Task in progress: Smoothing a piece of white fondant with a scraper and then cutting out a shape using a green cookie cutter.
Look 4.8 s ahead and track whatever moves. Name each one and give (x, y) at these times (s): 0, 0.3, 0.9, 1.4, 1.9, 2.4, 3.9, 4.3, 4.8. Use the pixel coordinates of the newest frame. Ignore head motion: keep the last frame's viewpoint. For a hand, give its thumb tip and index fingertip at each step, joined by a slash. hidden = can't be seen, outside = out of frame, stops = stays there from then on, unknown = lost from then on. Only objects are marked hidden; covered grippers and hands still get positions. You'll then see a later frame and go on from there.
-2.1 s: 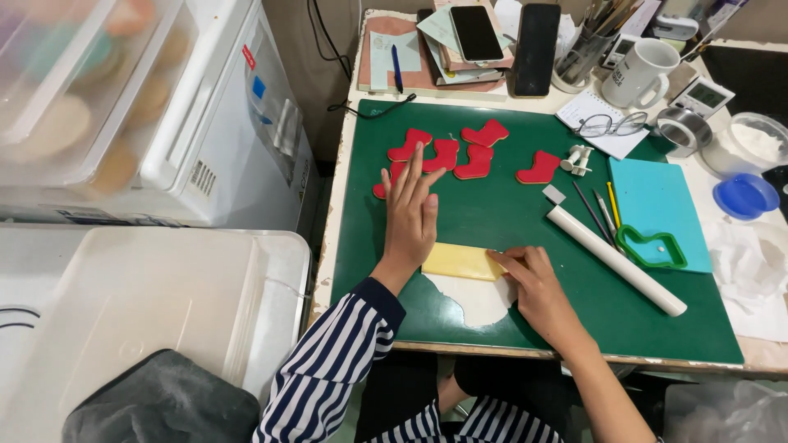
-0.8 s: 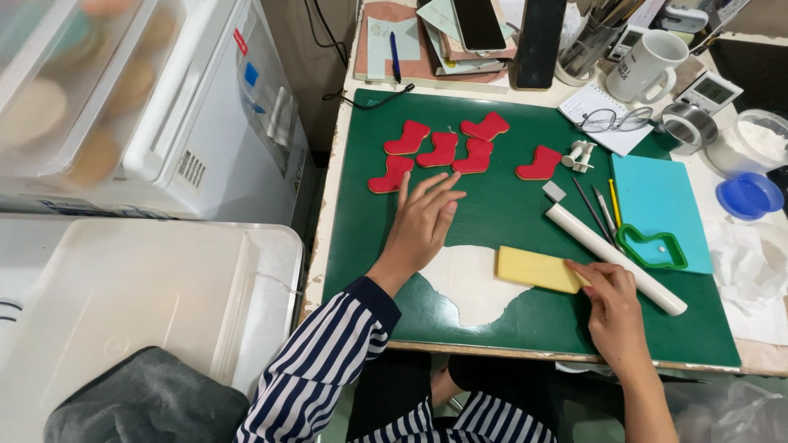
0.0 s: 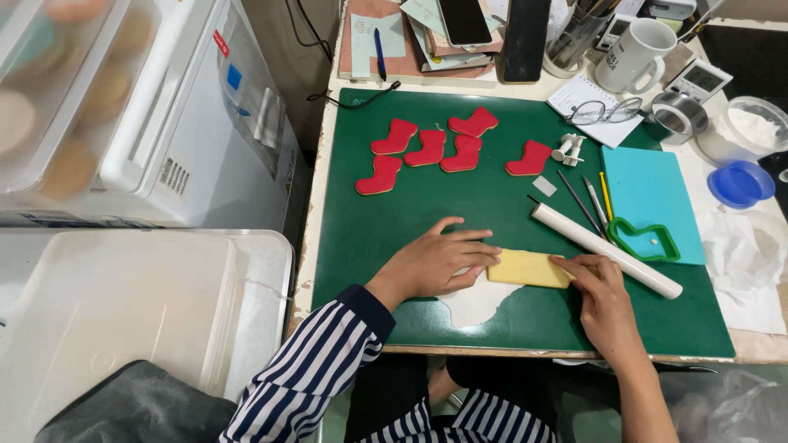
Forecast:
yellow paddle scraper: (544, 271) (544, 267) (547, 267) (550, 267) (548, 265) (548, 264) (477, 297) (470, 295) (471, 294)
left hand: (479, 270)/(496, 263) (482, 276)/(494, 270) (490, 280)/(494, 274) (489, 282)/(497, 273) (498, 285)/(508, 270) (500, 279)/(503, 267) (419, 311)/(415, 276) (418, 311)/(413, 275) (419, 311)/(425, 283)
right hand: (591, 285)/(553, 260) (583, 281)/(553, 258) (526, 296)/(520, 255) (570, 291)/(560, 258) (581, 276)/(569, 256) (581, 276)/(570, 255) (508, 315)/(503, 287) (502, 314)/(497, 286) (496, 315)/(493, 280)

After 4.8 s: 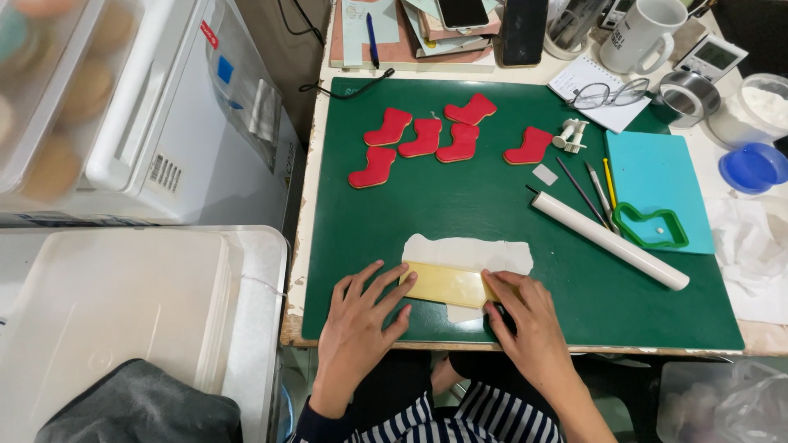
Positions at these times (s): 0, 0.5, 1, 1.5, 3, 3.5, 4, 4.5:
yellow paddle scraper: (462, 287) (464, 284) (464, 282) (464, 281) (463, 285) (501, 278) (551, 299) (549, 295)
left hand: (408, 305)/(414, 276) (409, 304)/(415, 272) (410, 300)/(414, 270) (409, 300)/(416, 270) (409, 301)/(405, 263) (408, 302)/(399, 259) (409, 301)/(402, 264) (408, 301)/(402, 267)
right hand: (488, 308)/(485, 272) (464, 305)/(466, 265) (464, 305)/(465, 263) (464, 303)/(465, 264) (512, 305)/(501, 281) (559, 296)/(539, 271) (608, 315)/(586, 291) (605, 312)/(582, 286)

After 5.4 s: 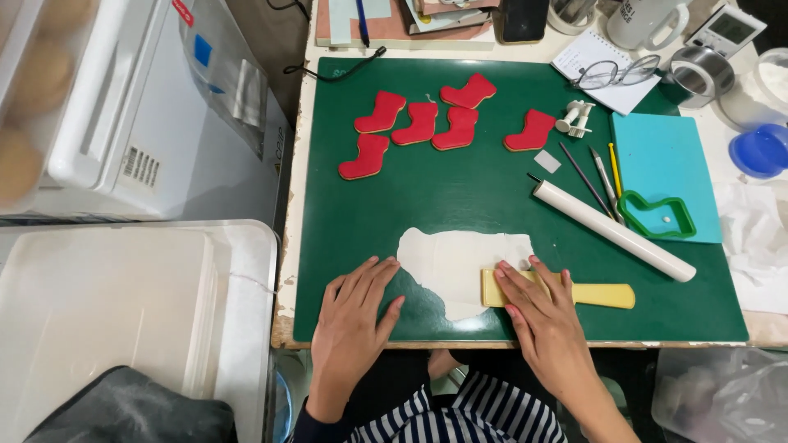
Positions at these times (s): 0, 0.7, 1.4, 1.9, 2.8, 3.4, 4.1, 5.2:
yellow paddle scraper: (554, 292) (557, 293) (549, 290) (515, 312) (516, 316) (514, 313) (514, 313) (611, 267)
left hand: (401, 298)/(398, 267) (402, 299)/(397, 266) (399, 298)/(398, 268) (399, 297)/(398, 266) (451, 342)/(462, 307) (464, 336)/(464, 305) (463, 339)/(464, 305) (440, 345)/(432, 297)
right hand: (511, 307)/(499, 271) (514, 310)/(504, 267) (607, 308)/(589, 281) (573, 325)/(556, 301) (492, 344)/(480, 299) (477, 344)/(473, 300) (479, 344)/(473, 301) (638, 306)/(649, 272)

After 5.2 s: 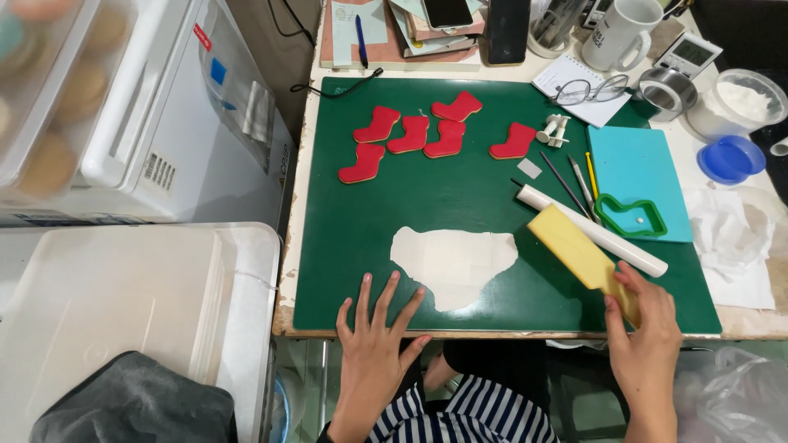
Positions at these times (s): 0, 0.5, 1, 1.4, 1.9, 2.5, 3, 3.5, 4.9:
green stocking-shaped cookie cutter: (630, 217) (630, 217) (630, 217) (624, 210) (460, 239) (410, 256) stops
left hand: (430, 334)/(422, 289) (457, 343)/(451, 293) (453, 341)/(446, 291) (453, 340)/(444, 289) (422, 263)/(416, 212) (415, 286)/(395, 260) (410, 286)/(391, 266) (409, 286)/(391, 269) (409, 282)/(393, 273)
right hand: (614, 298)/(622, 265) (610, 301)/(615, 271) (647, 271)/(657, 248) (611, 222)/(629, 186) (464, 269)/(453, 190) (417, 289)/(396, 218) (415, 289)/(395, 222) (433, 237)/(406, 225) (428, 229)/(415, 225)

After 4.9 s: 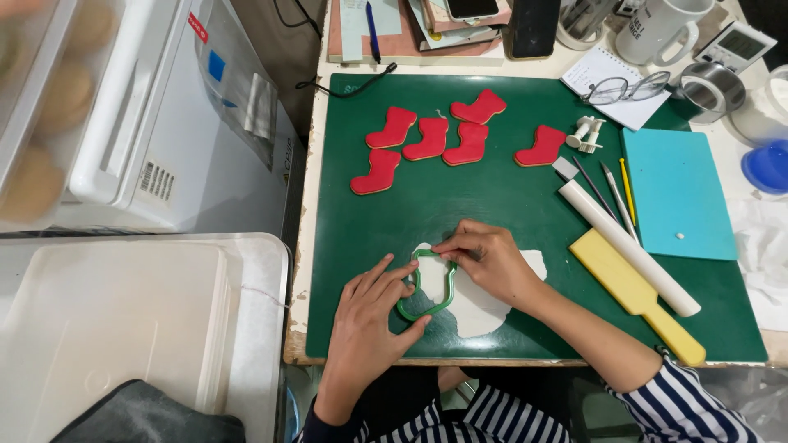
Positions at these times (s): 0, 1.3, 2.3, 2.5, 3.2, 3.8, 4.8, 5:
green stocking-shaped cookie cutter: (427, 284) (429, 287) (429, 289) (428, 288) (475, 291) stops
left hand: (427, 315)/(410, 304) (429, 318)/(412, 307) (427, 318)/(410, 299) (425, 319)/(406, 300) (469, 321)/(454, 298) (473, 324)/(457, 299) (472, 323)/(470, 287) (469, 322)/(469, 288)
right hand: (446, 252)/(432, 248) (447, 253)/(433, 250) (445, 255)/(432, 250) (445, 255)/(433, 250) (489, 264)/(474, 259) (483, 260)/(472, 258) (482, 255)/(473, 258) (484, 253)/(476, 259)

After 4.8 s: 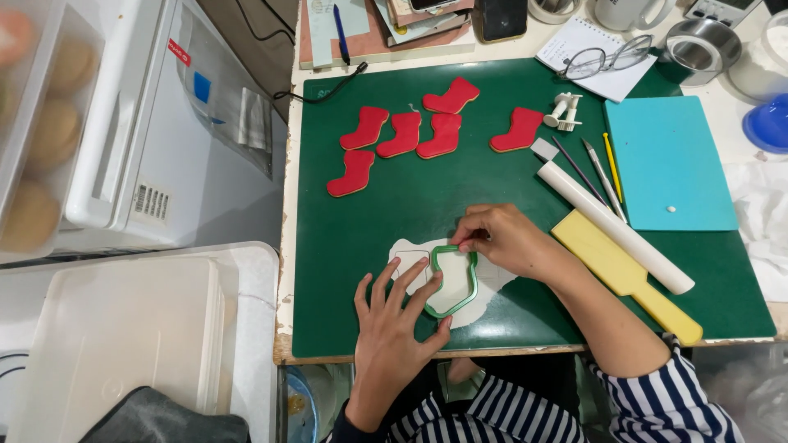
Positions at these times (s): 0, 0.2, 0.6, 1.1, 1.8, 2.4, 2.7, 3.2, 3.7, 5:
green stocking-shaped cookie cutter: (451, 281) (450, 281) (450, 280) (452, 281) (453, 280) (460, 279) (495, 275) stops
left hand: (448, 314)/(442, 278) (445, 313)/(443, 280) (445, 312)/(443, 282) (449, 315)/(443, 281) (452, 318)/(445, 281) (449, 319)/(439, 295) (491, 311)/(480, 286) (498, 311)/(486, 285) (503, 311)/(490, 272) (498, 307)/(484, 271)
right hand: (462, 244)/(453, 249) (464, 242)/(456, 249) (463, 239)/(459, 249) (465, 240)/(461, 250) (462, 244)/(455, 249) (471, 245)/(462, 247) (502, 238)/(490, 243) (508, 241)/(501, 246) stops

